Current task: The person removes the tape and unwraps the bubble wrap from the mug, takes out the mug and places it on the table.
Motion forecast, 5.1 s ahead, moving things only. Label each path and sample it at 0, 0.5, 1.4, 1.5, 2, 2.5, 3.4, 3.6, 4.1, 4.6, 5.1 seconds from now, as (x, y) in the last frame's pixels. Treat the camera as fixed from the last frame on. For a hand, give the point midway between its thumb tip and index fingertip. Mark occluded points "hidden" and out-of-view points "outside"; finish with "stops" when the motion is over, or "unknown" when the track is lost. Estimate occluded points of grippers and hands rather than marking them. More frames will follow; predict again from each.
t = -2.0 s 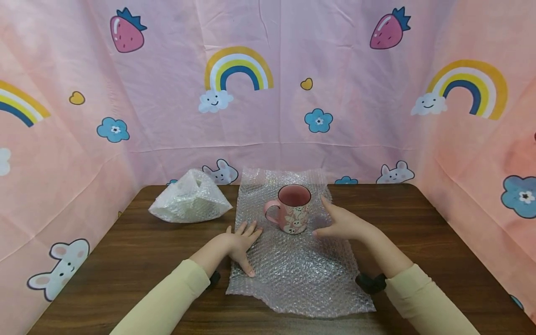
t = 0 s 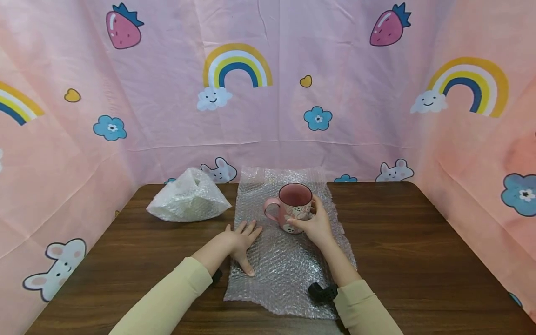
pink patterned mug: (294, 207) (296, 207) (304, 203) (305, 202) (315, 198) (326, 194) (346, 192) (351, 192) (359, 193) (365, 196) (370, 199)
right hand: (289, 206) (292, 205) (299, 201) (301, 200) (309, 196) (320, 192) (341, 191) (345, 191) (353, 192) (360, 194) (364, 197)

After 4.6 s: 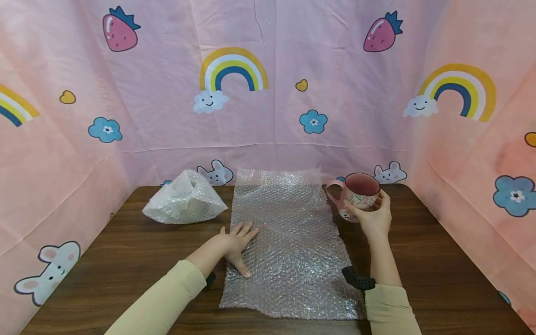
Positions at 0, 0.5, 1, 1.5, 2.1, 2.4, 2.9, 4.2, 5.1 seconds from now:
pink patterned mug: (359, 197) (364, 200) (366, 204) stops
right hand: (354, 196) (358, 199) (361, 201) (361, 203) (362, 203) (362, 203) (363, 200) (360, 185) (298, 196)

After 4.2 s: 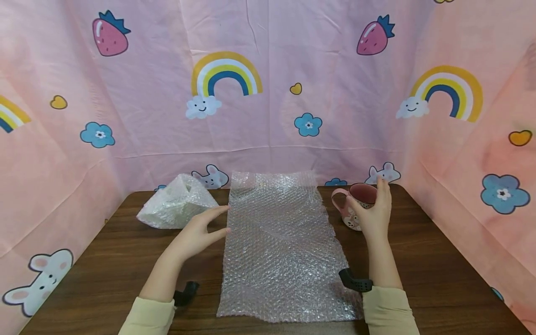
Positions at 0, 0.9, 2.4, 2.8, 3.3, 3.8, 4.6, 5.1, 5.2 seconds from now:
left hand: (222, 218) (183, 209) (152, 190) (151, 191) (151, 192) (152, 195) (151, 201) (154, 203) (155, 203)
right hand: (355, 186) (294, 198) (228, 207) (219, 207) (211, 207) (206, 211) (197, 214) (192, 218) (191, 218)

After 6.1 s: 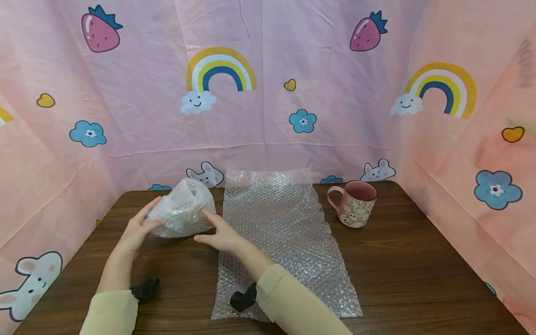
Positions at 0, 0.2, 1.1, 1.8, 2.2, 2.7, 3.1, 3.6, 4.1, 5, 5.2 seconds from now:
pale green mug in bubble wrap: (182, 209) (184, 209) (201, 203) (220, 199) (232, 197) (248, 197) (263, 199) (274, 202) (282, 206) (281, 211) (281, 211)
left hand: (155, 207) (157, 206) (176, 198) (196, 194) (207, 196) (223, 197) (237, 199) (251, 201) (258, 204) (258, 209) (258, 209)
right hand: (189, 221) (190, 219) (210, 212) (230, 207) (243, 206) (257, 206) (271, 208) (282, 212) (288, 215) (288, 219) (290, 219)

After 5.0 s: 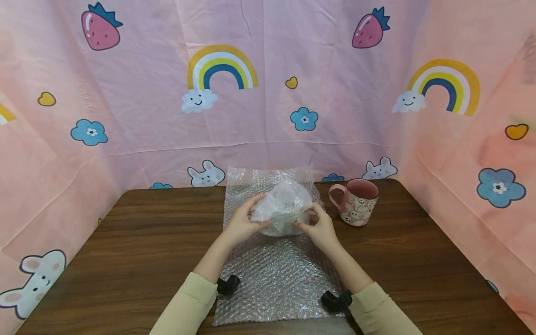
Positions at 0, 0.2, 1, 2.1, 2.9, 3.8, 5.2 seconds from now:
right hand: (289, 218) (291, 218) (301, 206) (289, 208) (281, 219) (280, 224) (284, 212)

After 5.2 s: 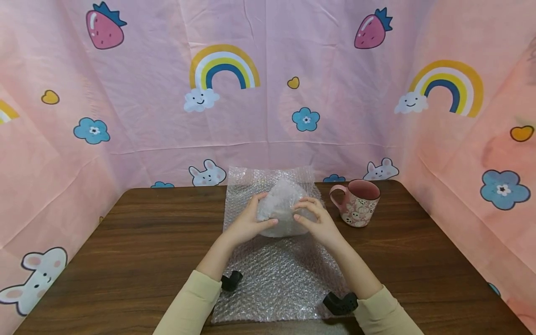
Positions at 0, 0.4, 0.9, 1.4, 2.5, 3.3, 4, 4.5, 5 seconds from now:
left hand: (264, 205) (261, 202) (254, 198) (249, 196) (241, 187) (236, 181) (249, 204) (249, 206) (239, 201)
right hand: (284, 212) (287, 207) (290, 205) (294, 202) (298, 188) (309, 175) (301, 187) (298, 190) (300, 192)

